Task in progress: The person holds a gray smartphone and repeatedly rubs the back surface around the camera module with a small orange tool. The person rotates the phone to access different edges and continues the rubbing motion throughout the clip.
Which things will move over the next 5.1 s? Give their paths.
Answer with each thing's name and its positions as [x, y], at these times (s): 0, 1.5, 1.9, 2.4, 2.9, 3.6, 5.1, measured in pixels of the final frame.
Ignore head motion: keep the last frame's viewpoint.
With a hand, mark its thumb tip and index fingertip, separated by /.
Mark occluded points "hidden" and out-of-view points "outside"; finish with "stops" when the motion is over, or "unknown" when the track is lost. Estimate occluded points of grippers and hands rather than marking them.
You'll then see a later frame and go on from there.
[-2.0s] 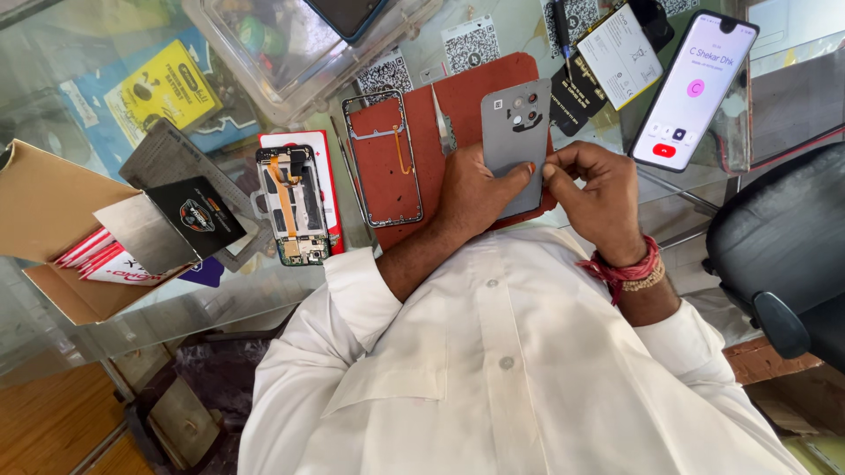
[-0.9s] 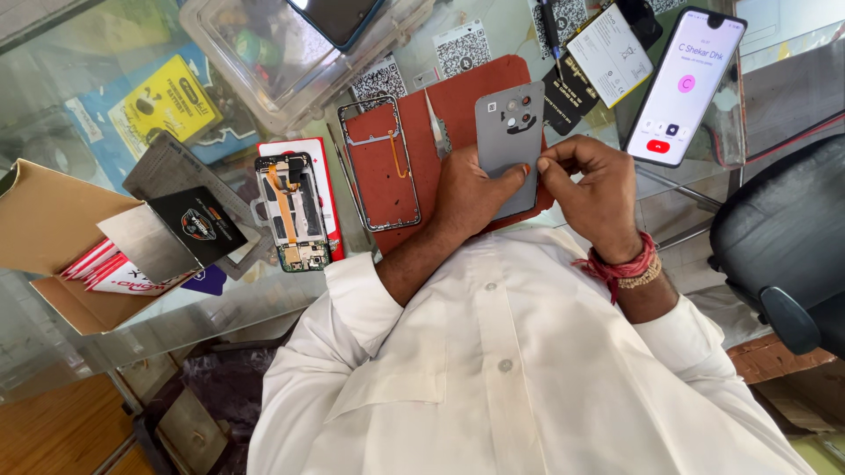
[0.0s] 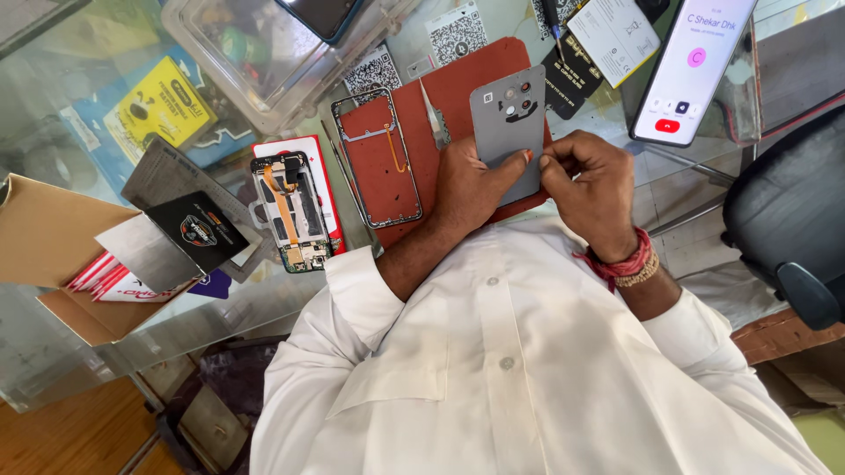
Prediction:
gray smartphone back panel: [508, 135] [507, 132] [501, 132] [509, 132] [500, 124] [505, 121] [495, 122]
right hand: [545, 158]/[545, 157] [544, 158]/[548, 157] [566, 151]/[564, 158] [547, 154]/[546, 155] [553, 151]/[542, 147] [543, 160]/[540, 154] [567, 151]/[583, 173]

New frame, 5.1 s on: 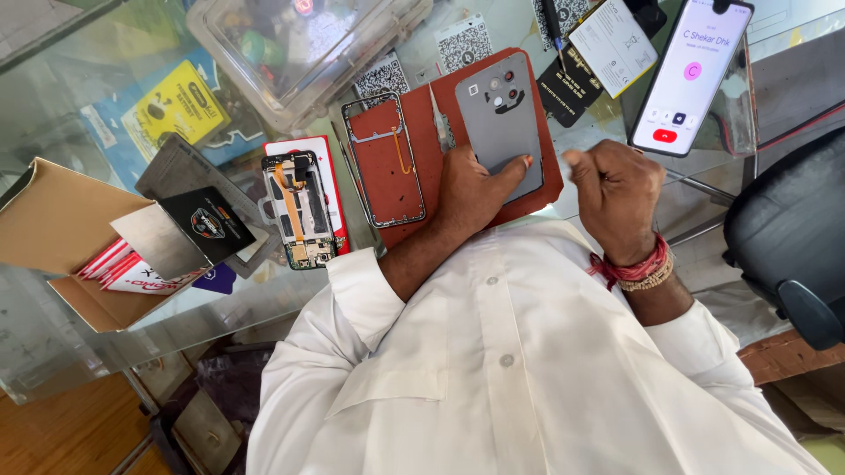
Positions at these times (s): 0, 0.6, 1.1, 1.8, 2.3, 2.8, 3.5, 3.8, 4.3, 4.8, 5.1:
right hand: [570, 155]/[586, 177] [547, 163]/[549, 162] [550, 166]/[552, 164] [567, 156]/[572, 146] [565, 162]/[571, 166] [552, 171]/[552, 166] [547, 159]/[549, 160] [559, 158]/[551, 161] [548, 159]/[551, 162] [558, 166]/[560, 164] [552, 170]/[555, 169]

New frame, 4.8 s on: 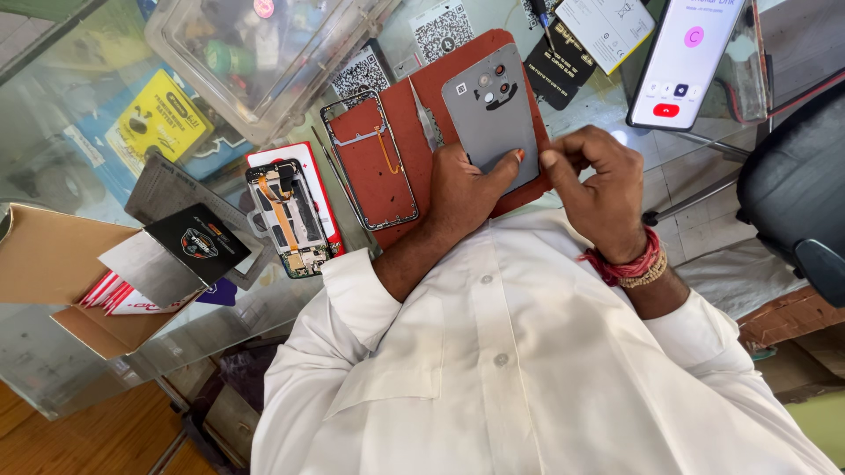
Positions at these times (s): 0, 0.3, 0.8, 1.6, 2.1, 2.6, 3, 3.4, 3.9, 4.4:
gray smartphone back panel: [492, 119] [498, 122] [509, 125] [498, 126] [491, 122] [497, 123] [490, 120] [538, 112] [553, 140] [557, 144]
left hand: [517, 155]/[519, 153] [518, 159]/[520, 156] [522, 163]/[521, 154] [517, 160]/[520, 155] [516, 156]/[517, 156] [517, 158]/[517, 155] [516, 153]/[518, 147] [521, 144]/[510, 135] [507, 147]/[513, 147] [508, 147]/[517, 141]
right hand: [549, 156]/[552, 153] [543, 160]/[546, 159] [546, 166]/[545, 162] [544, 164]/[545, 162] [557, 159]/[543, 159] [543, 161]/[547, 156] [571, 147]/[590, 172] [528, 156]/[543, 152] [534, 160]/[532, 149] [528, 153]/[533, 145]

